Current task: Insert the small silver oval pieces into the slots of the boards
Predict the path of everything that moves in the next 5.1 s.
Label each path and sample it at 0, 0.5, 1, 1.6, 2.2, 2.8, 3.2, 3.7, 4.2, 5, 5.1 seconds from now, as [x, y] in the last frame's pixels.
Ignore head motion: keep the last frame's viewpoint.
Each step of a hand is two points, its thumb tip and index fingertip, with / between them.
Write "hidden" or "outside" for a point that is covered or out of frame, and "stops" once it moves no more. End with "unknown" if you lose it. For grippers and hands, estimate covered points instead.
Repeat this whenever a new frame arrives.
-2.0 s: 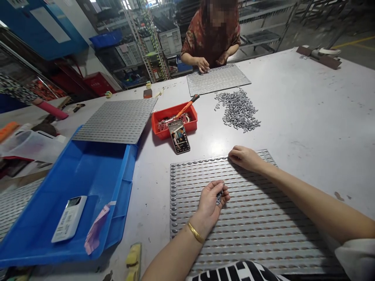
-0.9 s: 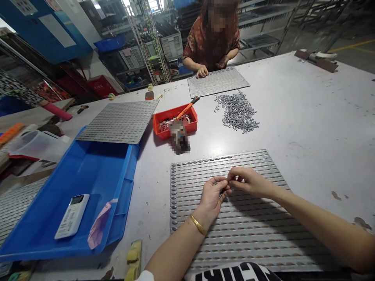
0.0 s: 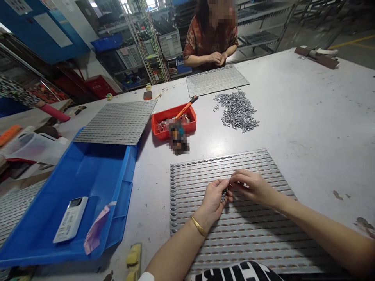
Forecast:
right hand: [234, 184]/[230, 186] [241, 157]/[238, 158] [238, 156]/[235, 158] [233, 183]/[231, 181] [240, 176]/[237, 177] [244, 155]/[241, 157] [244, 154]/[241, 156] [232, 185]/[231, 188] [235, 185]/[228, 185] [251, 153]/[246, 155] [251, 153]/[246, 156]

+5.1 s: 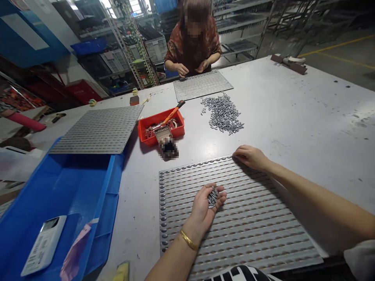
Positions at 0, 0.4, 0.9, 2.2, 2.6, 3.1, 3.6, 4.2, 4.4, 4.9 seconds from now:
handful of small silver oval pieces: [213, 197] [215, 199] [215, 204] [215, 200] [215, 203] [215, 201] [215, 207] [215, 206] [216, 206] [215, 202]
small silver oval piece: hidden hidden hidden hidden hidden hidden hidden hidden [222, 193] [244, 160]
left hand: [214, 188]/[215, 186] [218, 188]/[218, 186] [217, 187]/[216, 191] [217, 190]/[216, 187] [220, 191]/[219, 188] [218, 191]/[219, 187] [221, 193]/[219, 191] [221, 192]/[218, 192] [222, 193]/[219, 193] [217, 191]/[215, 188]
right hand: [237, 155]/[233, 158] [237, 156]/[234, 158] [229, 173]/[227, 172] [246, 155]/[243, 156] [243, 154]/[239, 156] [243, 154]/[238, 157] [231, 179]/[228, 179] [223, 192]/[220, 193] [224, 193]/[221, 195] [248, 161]/[245, 161]

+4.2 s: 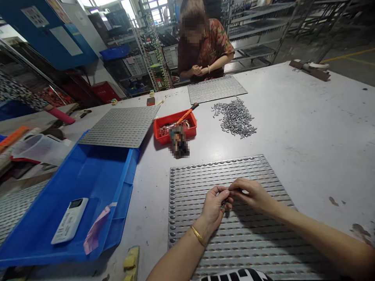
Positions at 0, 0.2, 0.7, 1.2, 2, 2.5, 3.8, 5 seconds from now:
handful of small silver oval pieces: [224, 204] [224, 205] [224, 201] [215, 194] [222, 202] [222, 201] [212, 208] [155, 201]
small silver oval piece: hidden [231, 192] [255, 163] [262, 157] hidden hidden hidden hidden
left hand: [230, 191]/[227, 192] [231, 193]/[228, 192] [226, 190]/[224, 187] [215, 183]/[219, 183] [223, 188]/[226, 190] [224, 191]/[226, 189] [222, 200]/[218, 198] [155, 190]/[158, 186]
right hand: [233, 192]/[230, 193] [233, 193]/[230, 194] [260, 165]/[256, 164] [266, 158]/[262, 158] [261, 155]/[256, 158] [262, 157]/[257, 159] [224, 201]/[222, 203] [183, 178]/[181, 180]

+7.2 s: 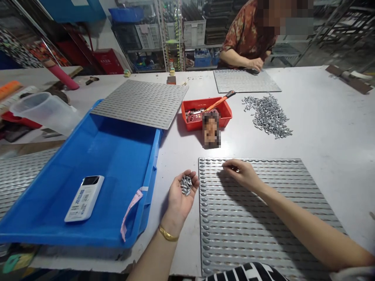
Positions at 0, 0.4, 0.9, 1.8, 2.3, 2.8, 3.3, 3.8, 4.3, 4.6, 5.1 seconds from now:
handful of small silver oval pieces: [186, 185] [192, 186] [193, 189] [197, 190] [201, 193] [203, 193] [201, 196] [202, 190] [220, 195] [224, 194] [222, 192]
left hand: [185, 175]/[187, 172] [194, 177]/[194, 173] [196, 175]/[197, 175] [205, 180]/[203, 180] [207, 183]/[210, 180] [209, 190]/[211, 181] [209, 185]/[208, 182] [214, 184]/[211, 184] [224, 181]/[222, 181] [229, 181]/[227, 180] [225, 184]/[224, 180]
right hand: [225, 169]/[223, 168] [217, 165]/[215, 165] [216, 164]/[213, 165] [209, 182]/[206, 182] [215, 183]/[206, 180] [227, 167]/[221, 166] [225, 166]/[219, 167] [229, 169]/[224, 167] [227, 187]/[222, 183] [235, 183]/[227, 182] [236, 167]/[231, 168]

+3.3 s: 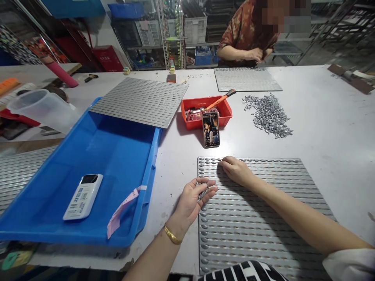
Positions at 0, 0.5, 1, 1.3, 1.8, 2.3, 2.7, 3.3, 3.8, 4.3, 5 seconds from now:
handful of small silver oval pieces: [200, 195] [201, 189] [219, 195] [223, 194] [221, 192] [223, 195] [224, 194] [223, 194] [226, 197] [224, 196] [227, 200]
left hand: [208, 184]/[208, 181] [213, 184]/[210, 183] [223, 181]/[221, 181] [229, 181]/[226, 180] [224, 184]/[223, 180] [226, 181]/[227, 181] [227, 182]/[226, 183] [234, 186]/[230, 186] [230, 184]/[235, 183] [226, 184]/[228, 181] [233, 185]/[233, 185]
right hand: [225, 166]/[219, 166] [228, 169]/[224, 167] [227, 187]/[221, 183] [234, 183]/[226, 182] [235, 167]/[231, 168] [229, 164]/[225, 166] [231, 166]/[226, 166] [238, 188]/[233, 190] [236, 187]/[228, 183] [239, 179]/[235, 179] [237, 165]/[231, 167]

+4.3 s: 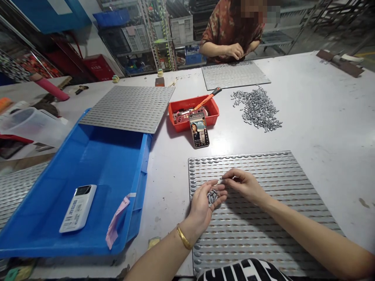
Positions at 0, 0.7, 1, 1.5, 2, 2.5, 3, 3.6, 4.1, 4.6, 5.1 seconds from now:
handful of small silver oval pieces: [212, 197] [215, 201] [215, 199] [213, 199] [211, 197] [218, 195] [225, 196] [218, 194] [222, 198] [221, 196] [224, 198]
small silver oval piece: hidden hidden hidden hidden [222, 183] [233, 164] hidden hidden hidden hidden hidden
small silver oval piece: hidden hidden hidden hidden hidden hidden hidden [227, 182] [233, 175] [237, 170] hidden
left hand: [213, 184]/[217, 182] [220, 186]/[221, 184] [220, 188]/[218, 185] [219, 187]/[219, 187] [212, 183]/[214, 181] [220, 186]/[221, 182] [230, 185]/[232, 181] [227, 185]/[223, 182] [233, 191]/[229, 187] [224, 185]/[226, 182] [232, 185]/[231, 185]
right hand: [227, 179]/[224, 178] [226, 164]/[222, 166] [226, 166]/[221, 166] [223, 187]/[218, 188] [231, 184]/[225, 182] [239, 165]/[234, 165] [232, 162]/[228, 164] [232, 180]/[228, 179] [237, 192]/[230, 191] [243, 170]/[237, 170] [238, 161]/[232, 163]

